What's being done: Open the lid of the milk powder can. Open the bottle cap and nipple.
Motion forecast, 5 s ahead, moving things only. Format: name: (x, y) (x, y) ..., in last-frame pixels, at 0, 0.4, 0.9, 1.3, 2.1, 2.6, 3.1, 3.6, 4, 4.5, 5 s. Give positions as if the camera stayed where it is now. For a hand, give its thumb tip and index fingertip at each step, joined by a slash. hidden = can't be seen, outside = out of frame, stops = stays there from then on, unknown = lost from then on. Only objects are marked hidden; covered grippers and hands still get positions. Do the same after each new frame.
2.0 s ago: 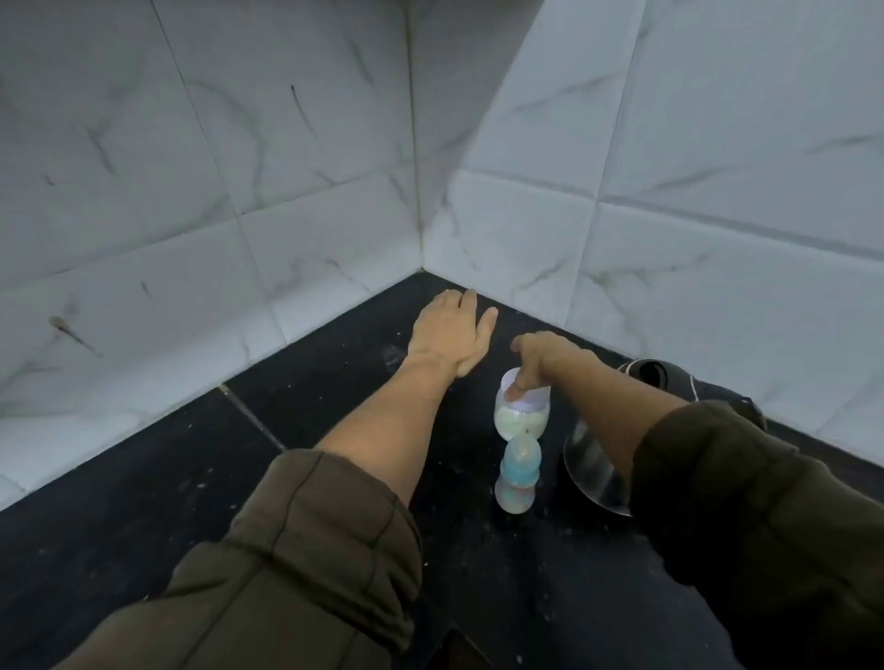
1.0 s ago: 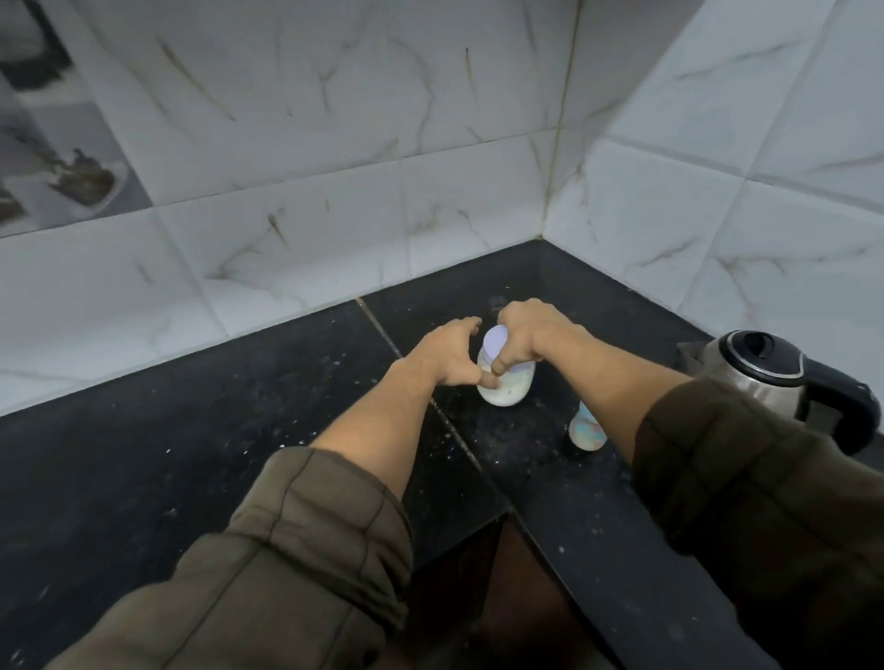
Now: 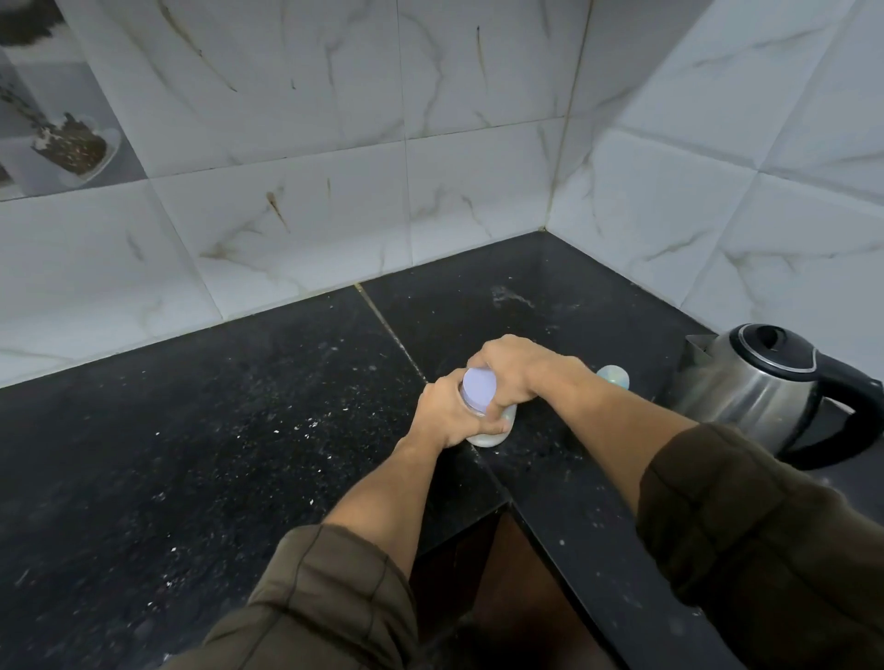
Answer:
clear jar of milk powder: (490, 426) (487, 411) stops
lavender round lid: (482, 387) (488, 353) (473, 332) (450, 356) (452, 364) stops
small clear baby bottle: (588, 425) (588, 425) (588, 425) (588, 425) (588, 425) (588, 425) (595, 441) (597, 447) (599, 450) (619, 450) (619, 460)
translucent dome bottle cap: (613, 377) (613, 377) (613, 377) (613, 377) (613, 377) (613, 377) (610, 391) (614, 404) (626, 394) (682, 481) (679, 529)
nipple with teal ring: (601, 406) (601, 406) (601, 406) (601, 406) (601, 406) (601, 406) (601, 406) (601, 406) (607, 420) (637, 418) (636, 428)
left hand: (506, 429)/(477, 385) (505, 431)/(479, 383) (427, 325)/(409, 325) (423, 322)/(409, 320) (576, 286)/(572, 260) (604, 394)/(588, 340) (630, 428)/(605, 408) (623, 442)/(605, 418) (622, 443)/(606, 413) (649, 448)/(633, 414) (642, 467)/(628, 420)
right hand: (497, 417)/(483, 389) (483, 384)/(466, 322) (462, 350)/(487, 328) (451, 379)/(465, 355) (592, 306)/(606, 296) (610, 377)/(614, 349) (600, 410)/(615, 391) (617, 428)/(601, 406) (623, 411)/(620, 384) (686, 503)/(683, 481) (654, 511)/(680, 474)

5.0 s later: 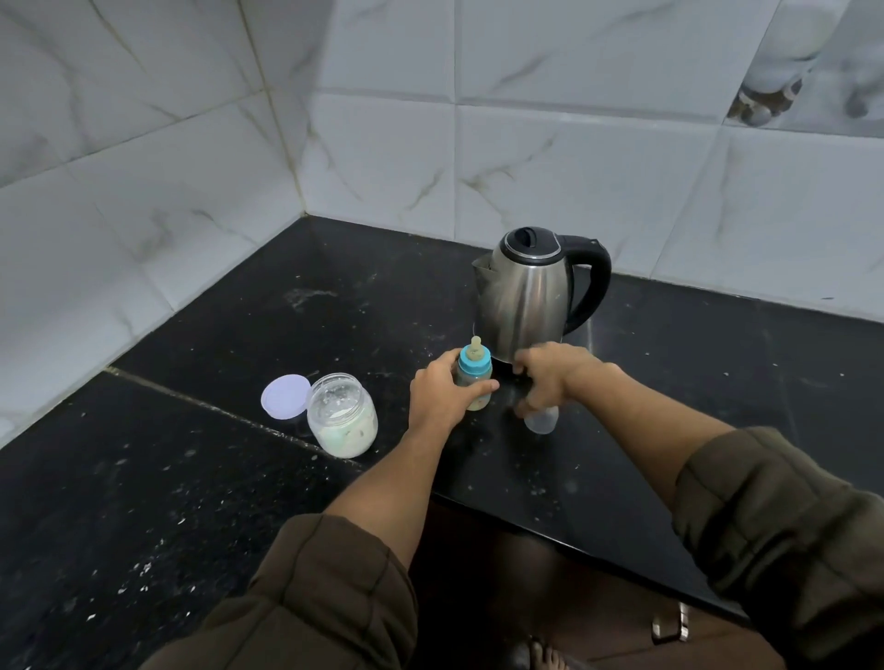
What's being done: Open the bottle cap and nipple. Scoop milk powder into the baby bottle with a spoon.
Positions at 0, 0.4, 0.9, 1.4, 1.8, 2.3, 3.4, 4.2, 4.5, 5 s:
clear jar of milk powder: (341, 416) (341, 416) (341, 416) (341, 416) (341, 416) (341, 416) (341, 416) (341, 418) (327, 388) (323, 365)
nipple with teal ring: (475, 358) (463, 359) (474, 366) (469, 364) (469, 351) (514, 423) (524, 430) stops
left hand: (495, 385)/(466, 354) (492, 390)/(470, 369) (490, 393)/(466, 368) (491, 394)/(465, 367) (489, 395)/(466, 367) (489, 397)/(467, 364) (359, 264)/(357, 272) (367, 437)/(338, 404) (355, 409)/(327, 374) (347, 390)/(322, 352)
right hand: (519, 414)/(521, 373) (457, 379)/(478, 357) (483, 375)/(454, 350) (475, 372)/(460, 344) (478, 364)/(464, 342) (529, 437)/(509, 407) (455, 305)/(448, 315) (357, 402)/(353, 419) (370, 403)/(358, 402) (351, 364)/(365, 367)

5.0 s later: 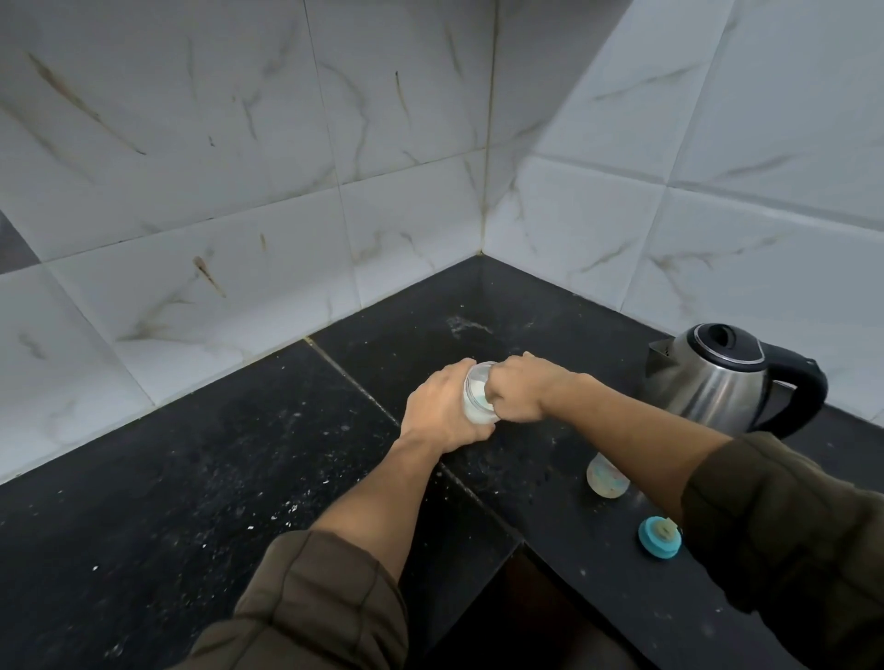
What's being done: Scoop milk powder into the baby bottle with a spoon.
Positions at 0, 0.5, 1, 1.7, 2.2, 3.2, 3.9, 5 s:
clear jar of milk powder: (479, 395) (482, 391) (484, 391) (486, 376) (489, 377) (485, 389) (479, 434) (476, 437)
small clear baby bottle: (606, 477) (606, 477) (606, 477) (606, 477) (606, 477) (606, 477) (606, 477) (624, 470)
small pale green scoop: hidden hidden hidden hidden (497, 366) (502, 372) (531, 382) (653, 435)
left hand: (493, 425)/(480, 383) (495, 425)/(482, 374) (499, 423)/(485, 371) (507, 405)/(488, 358) (507, 409)/(487, 357) (508, 420)/(470, 374) (518, 451)/(432, 387) (638, 482)/(608, 439)
right hand: (504, 402)/(514, 410) (499, 379)/(496, 382) (513, 382)/(511, 388) (503, 360)/(494, 363) (511, 358)/(494, 354) (527, 374)/(524, 367) (558, 387)/(557, 379) (682, 444)/(684, 441)

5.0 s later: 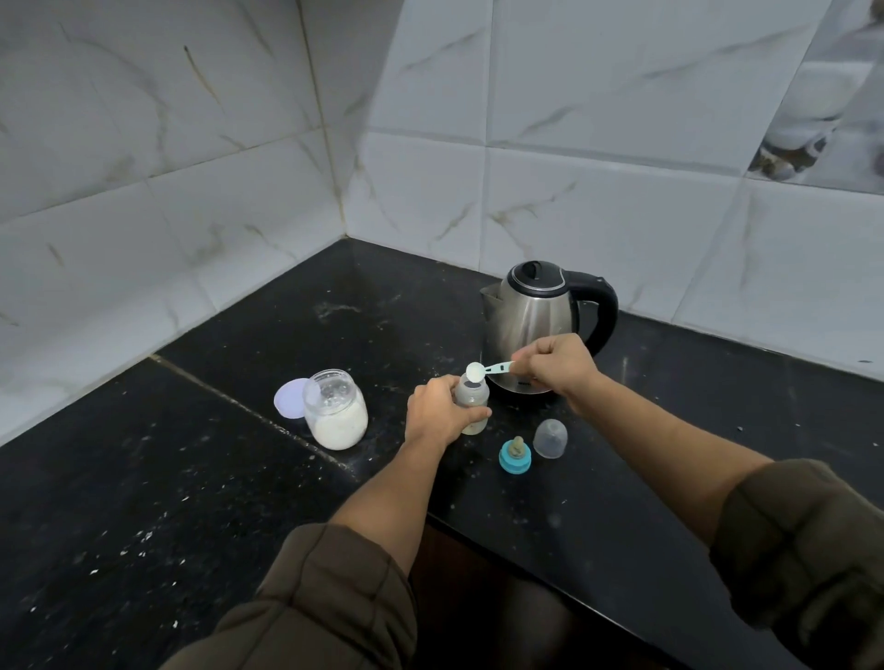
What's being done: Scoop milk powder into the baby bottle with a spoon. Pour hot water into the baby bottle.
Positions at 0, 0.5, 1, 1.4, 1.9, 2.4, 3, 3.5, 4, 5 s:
small clear baby bottle: (472, 406) (471, 406) (471, 403) (467, 403) (467, 403) (467, 403) (467, 403) (467, 403) (467, 403) (452, 344)
small pale green scoop: (488, 369) (482, 376) (482, 365) (440, 304) (333, 377) (325, 398) (340, 390) stops
left hand: (489, 414)/(463, 384) (489, 415)/(460, 387) (496, 415)/(461, 386) (416, 317)/(380, 308) (278, 307)/(259, 304) (294, 317)/(278, 316) (342, 283)/(332, 278) (479, 296)/(454, 288) (507, 383)/(456, 350) (464, 353)/(440, 334)
right hand: (515, 371)/(513, 368) (515, 377)/(515, 382) (511, 370)/(509, 373) (468, 302)/(462, 300) (349, 355)/(335, 365) (339, 376)/(345, 386) (371, 308)/(367, 318) (566, 257)/(571, 245) (562, 278)/(586, 282) (545, 256)/(593, 293)

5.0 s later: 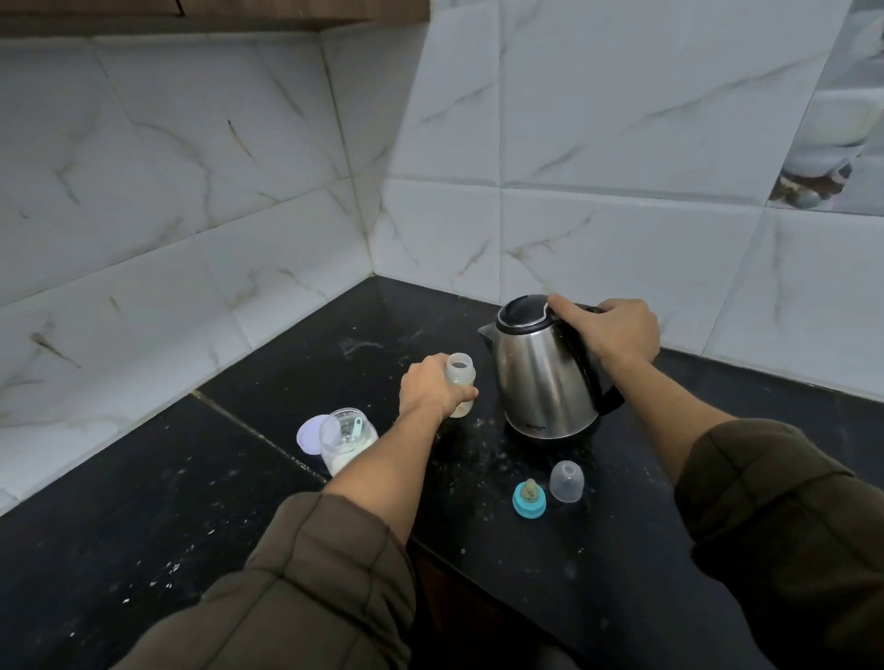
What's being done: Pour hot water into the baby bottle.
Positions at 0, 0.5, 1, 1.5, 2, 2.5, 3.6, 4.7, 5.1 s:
small clear baby bottle: (460, 384) (449, 359) (447, 361) (445, 366) (441, 365) (442, 366) (447, 367) stops
steel electric kettle: (541, 370) (538, 336) (539, 333) (530, 330) (522, 326) (526, 323) stops
left hand: (475, 391)/(452, 372) (464, 370)/(439, 351) (464, 375)/(440, 353) (461, 381)/(440, 358) (459, 381)/(438, 356) (460, 383)/(438, 358) (465, 381)/(444, 358) stops
right hand: (548, 297)/(599, 332) (505, 258)/(564, 273) (486, 259)/(540, 265) (470, 264)/(523, 265) (455, 264)/(508, 259) stops

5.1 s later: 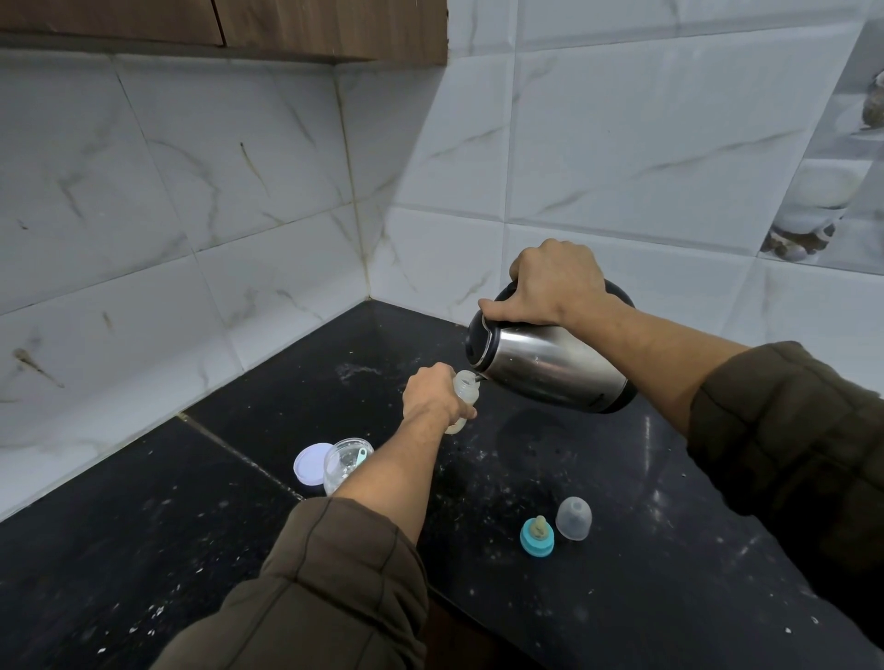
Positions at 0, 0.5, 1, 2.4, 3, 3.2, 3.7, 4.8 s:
small clear baby bottle: (463, 399) (463, 400) (464, 400) (471, 400) (472, 397) (473, 390) (485, 401) (486, 428)
steel electric kettle: (550, 361) (548, 360) (550, 361) (554, 358) (558, 358) (567, 360) (570, 384) (552, 400)
left hand: (476, 414)/(455, 389) (478, 415)/(456, 389) (478, 415)/(456, 391) (488, 411)/(463, 389) (491, 404)/(466, 387) (492, 396)/(468, 382) (503, 407)/(481, 389) (504, 436)/(477, 411)
right hand: (482, 301)/(535, 298) (481, 301)/(534, 298) (484, 302)/(537, 301) (489, 301)/(540, 297) (500, 296)/(553, 296) (532, 288)/(583, 301) (606, 318)/(634, 349) (602, 334)/(607, 338)

